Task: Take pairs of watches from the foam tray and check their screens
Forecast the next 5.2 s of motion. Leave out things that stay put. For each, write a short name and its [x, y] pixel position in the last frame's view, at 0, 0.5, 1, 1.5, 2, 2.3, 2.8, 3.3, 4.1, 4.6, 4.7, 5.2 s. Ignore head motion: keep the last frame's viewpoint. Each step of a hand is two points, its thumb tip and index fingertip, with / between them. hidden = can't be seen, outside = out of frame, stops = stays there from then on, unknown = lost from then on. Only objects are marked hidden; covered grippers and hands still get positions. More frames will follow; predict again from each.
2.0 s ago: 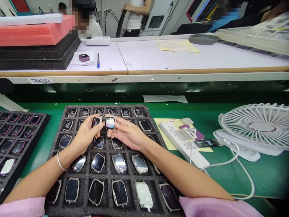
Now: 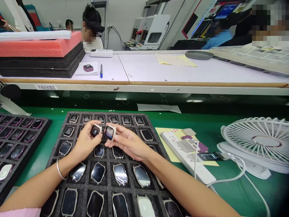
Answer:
silver smartwatch body: [95, 131] [96, 131] [96, 132] [96, 132] [96, 132] [96, 132] [96, 132] [97, 132] [96, 133] [97, 133] [96, 132] [102, 130]
silver smartwatch body: [110, 132] [109, 133] [109, 135] [109, 135] [109, 136] [109, 135] [109, 135] [111, 134] [111, 133] [111, 135] [111, 135] [116, 130]
right hand: [113, 136]/[106, 126] [113, 137]/[105, 126] [113, 138]/[104, 128] [113, 138]/[105, 128] [112, 138]/[105, 128] [113, 139]/[105, 129] [114, 139]/[105, 128] [116, 137]/[106, 126] [115, 136]/[107, 126] [115, 137]/[106, 127] [115, 136]/[107, 127] [115, 131]/[112, 123]

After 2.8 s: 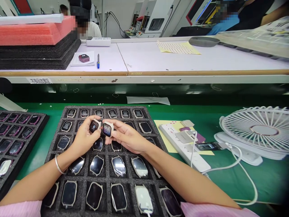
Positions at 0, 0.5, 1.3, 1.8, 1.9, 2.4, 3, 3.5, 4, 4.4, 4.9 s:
silver smartwatch body: [94, 126] [94, 126] [94, 127] [95, 127] [94, 126] [100, 123] [101, 127] [94, 125] stops
silver smartwatch body: [107, 129] [109, 127] [108, 127] [108, 128] [109, 128] [114, 123] [112, 125] [107, 126] [108, 127] stops
right hand: [112, 132]/[103, 122] [113, 130]/[104, 119] [113, 129]/[104, 120] [113, 130]/[104, 121] [112, 130]/[104, 120] [113, 125]/[110, 117] [111, 129]/[109, 120] [111, 128]/[106, 118] [111, 131]/[105, 119] stops

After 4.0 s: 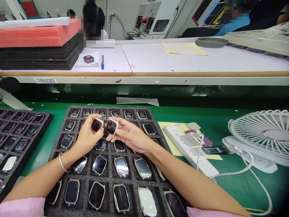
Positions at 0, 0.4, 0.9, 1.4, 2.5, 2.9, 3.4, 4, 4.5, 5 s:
silver smartwatch body: [97, 125] [97, 125] [98, 126] [98, 126] [98, 126] [98, 127] [97, 126] [103, 124] [104, 126] [105, 126]
silver smartwatch body: [111, 127] [111, 127] [111, 128] [112, 128] [112, 128] [112, 128] [113, 127] [116, 123] [117, 125] [117, 125]

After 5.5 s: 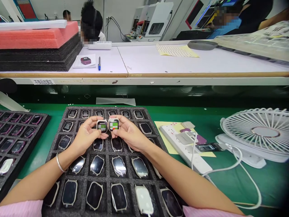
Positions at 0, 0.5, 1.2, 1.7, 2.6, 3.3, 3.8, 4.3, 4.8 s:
silver smartwatch body: [102, 126] [104, 129] [102, 128] [102, 126] [93, 127] [100, 125] stops
silver smartwatch body: [114, 125] [115, 126] [114, 126] [114, 125] [131, 180] [114, 125] stops
left hand: [106, 131]/[102, 120] [104, 128]/[104, 122] [103, 128]/[103, 121] [106, 129]/[103, 118] [102, 141]/[97, 112] [100, 122]/[102, 117] [102, 123]/[102, 117] [103, 130]/[102, 118] [102, 132]/[103, 117]
right hand: [111, 132]/[110, 119] [113, 124]/[111, 121] [113, 129]/[111, 121] [112, 130]/[110, 119] [130, 177]/[116, 145] [120, 114]/[112, 118] [121, 114]/[112, 118] [119, 117]/[112, 118] [115, 132]/[111, 118]

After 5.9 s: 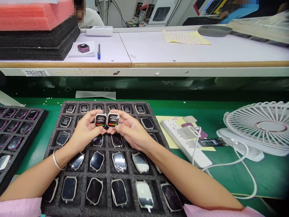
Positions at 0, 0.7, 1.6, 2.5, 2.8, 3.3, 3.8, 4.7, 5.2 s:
silver smartwatch body: [101, 120] [103, 122] [103, 103] hidden hidden hidden hidden [101, 120] [102, 121]
silver smartwatch body: [113, 119] [115, 121] [120, 102] hidden hidden hidden hidden [114, 119] [114, 121]
left hand: [106, 128]/[102, 113] [104, 125]/[104, 113] [101, 107]/[105, 90] unknown
right hand: [113, 127]/[110, 113] [113, 125]/[112, 114] [126, 91]/[115, 91] unknown

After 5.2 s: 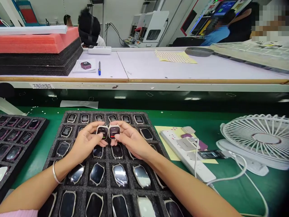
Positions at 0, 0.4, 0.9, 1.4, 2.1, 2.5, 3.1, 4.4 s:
silver smartwatch body: [103, 132] [100, 130] [101, 132] [101, 131] [101, 131] [100, 129] [98, 131] [97, 135]
silver smartwatch body: [114, 132] [114, 130] [116, 131] [116, 131] [117, 132] [115, 130] [114, 133] [113, 138]
silver smartwatch body: [146, 134] [146, 134] [146, 134] [146, 134] [146, 134] [146, 134] hidden [112, 123]
left hand: [105, 135]/[104, 124] [103, 134]/[101, 123] [100, 129]/[102, 123] [101, 130]/[103, 123] [101, 130]/[102, 124] [105, 137]/[101, 122] [104, 136]/[104, 123] [103, 124]/[101, 118]
right hand: [113, 136]/[110, 125] [115, 135]/[112, 124] [114, 134]/[112, 124] [113, 136]/[112, 125] [113, 133]/[113, 126] [115, 137]/[112, 122] [119, 130]/[116, 117] [115, 122]/[109, 117]

